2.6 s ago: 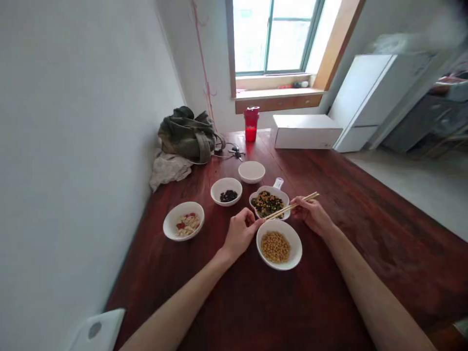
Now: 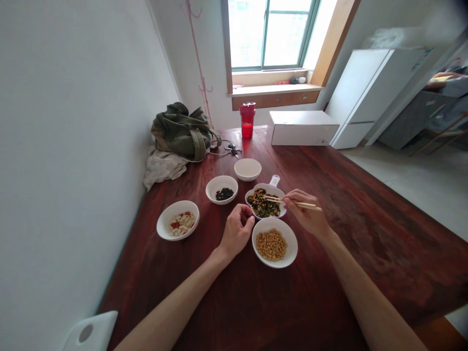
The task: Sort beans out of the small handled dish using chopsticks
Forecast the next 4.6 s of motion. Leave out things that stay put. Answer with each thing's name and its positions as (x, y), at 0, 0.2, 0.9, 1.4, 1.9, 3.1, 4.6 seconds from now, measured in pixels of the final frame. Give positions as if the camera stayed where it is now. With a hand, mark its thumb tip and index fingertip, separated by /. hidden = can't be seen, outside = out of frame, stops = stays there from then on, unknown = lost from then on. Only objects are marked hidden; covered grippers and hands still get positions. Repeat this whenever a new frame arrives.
pair of wooden chopsticks: (290, 203) (294, 201) (296, 204) (278, 196) (294, 196) (291, 205) (294, 204)
left hand: (254, 217)/(253, 215) (253, 217)/(251, 212) (255, 218)/(255, 217) (256, 222)/(257, 222) (257, 225)/(257, 226) (258, 225)/(259, 227) (257, 225)/(249, 237)
right hand: (284, 201)/(281, 204) (289, 196)/(285, 201) (292, 196)/(289, 206) (270, 185)/(278, 197) (289, 188)/(287, 201) (293, 195)/(286, 207) (296, 192)/(290, 205)

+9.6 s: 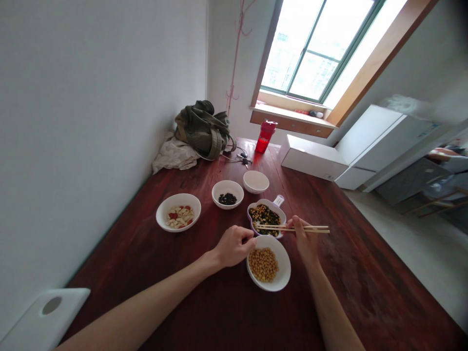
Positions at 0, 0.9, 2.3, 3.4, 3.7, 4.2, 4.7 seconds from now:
right hand: (295, 217)/(286, 228) (294, 217)/(286, 228) (295, 217)/(287, 227) (303, 214)/(294, 223) stops

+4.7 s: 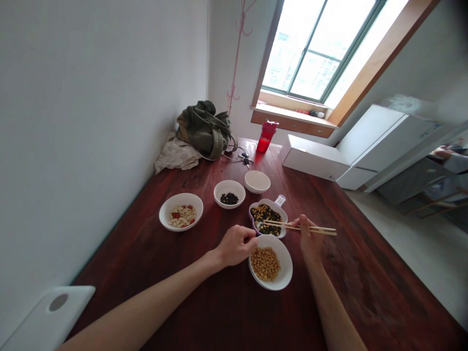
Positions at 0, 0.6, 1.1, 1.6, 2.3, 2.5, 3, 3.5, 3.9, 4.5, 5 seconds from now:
right hand: (302, 216)/(293, 225) (306, 216)/(298, 227) (295, 217)/(287, 227) (295, 216)/(288, 226) (301, 215)/(293, 225) (295, 216)/(288, 226) (294, 216)/(287, 226) (308, 217)/(303, 231) (294, 217)/(287, 227) stops

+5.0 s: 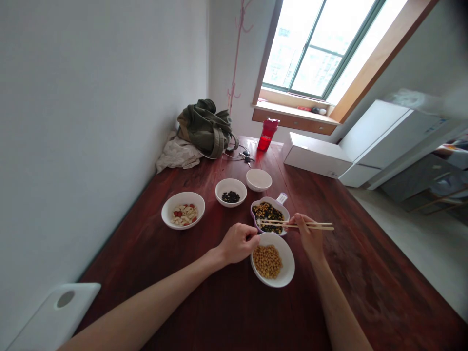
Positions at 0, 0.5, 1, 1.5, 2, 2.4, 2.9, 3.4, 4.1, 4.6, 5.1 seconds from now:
pair of wooden chopsticks: (297, 224) (298, 225) (308, 227) (303, 224) (298, 226) (299, 226) (308, 225) (304, 224) (302, 225) (304, 224) (308, 225)
right hand: (296, 214)/(290, 223) (298, 214)/(291, 223) (314, 213)/(307, 227) (306, 212)/(298, 222) (298, 214)/(292, 224) (300, 215)/(292, 225) (316, 213)/(307, 225) (306, 212)/(298, 223) (307, 212)/(298, 224) (308, 212)/(298, 223) (314, 211)/(304, 224)

